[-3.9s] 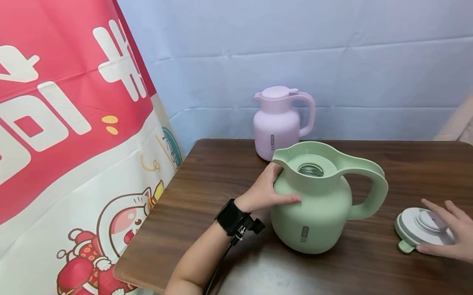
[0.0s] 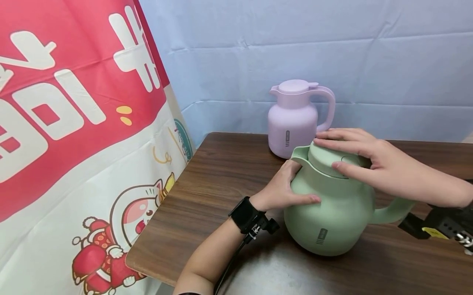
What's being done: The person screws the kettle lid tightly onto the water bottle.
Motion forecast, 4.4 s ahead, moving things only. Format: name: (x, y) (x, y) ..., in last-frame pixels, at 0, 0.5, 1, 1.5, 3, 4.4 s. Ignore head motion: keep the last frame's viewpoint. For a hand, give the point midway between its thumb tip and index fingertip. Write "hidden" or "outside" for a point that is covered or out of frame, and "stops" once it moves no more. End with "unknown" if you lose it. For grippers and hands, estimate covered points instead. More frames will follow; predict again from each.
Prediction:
right hand: (329, 156) (336, 159) (342, 161) (352, 166) (350, 159) (359, 168)

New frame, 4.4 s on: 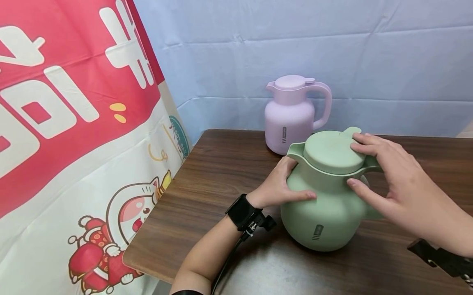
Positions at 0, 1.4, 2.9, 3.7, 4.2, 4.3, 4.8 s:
right hand: (354, 165) (358, 161) (344, 186) (327, 164) (323, 156) (326, 156) (329, 152)

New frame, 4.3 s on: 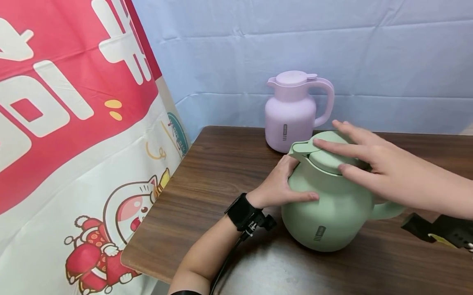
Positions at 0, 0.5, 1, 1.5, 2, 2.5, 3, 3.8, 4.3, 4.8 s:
right hand: (330, 156) (334, 152) (337, 153) (338, 150) (339, 150) (345, 148) (354, 154) (362, 161) (366, 164) (371, 166)

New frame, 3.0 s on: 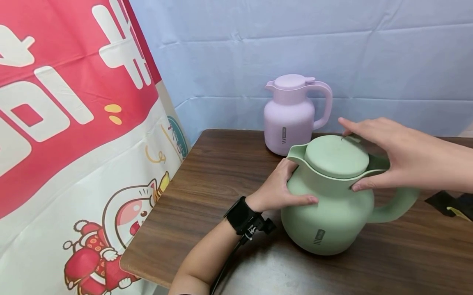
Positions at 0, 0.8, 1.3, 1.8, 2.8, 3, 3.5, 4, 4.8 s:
green thermos kettle: (328, 201) (328, 201) (328, 201) (332, 201) (345, 189) (353, 180) (369, 159) (377, 141) (380, 126)
green and white kettle lid: (336, 156) (337, 156) (337, 156) (339, 156) (349, 143) (358, 135) (376, 115) (384, 97) (388, 83)
right hand: (352, 157) (360, 164) (364, 166) (369, 169) (352, 211) (355, 201) (364, 173) (368, 154) (376, 136)

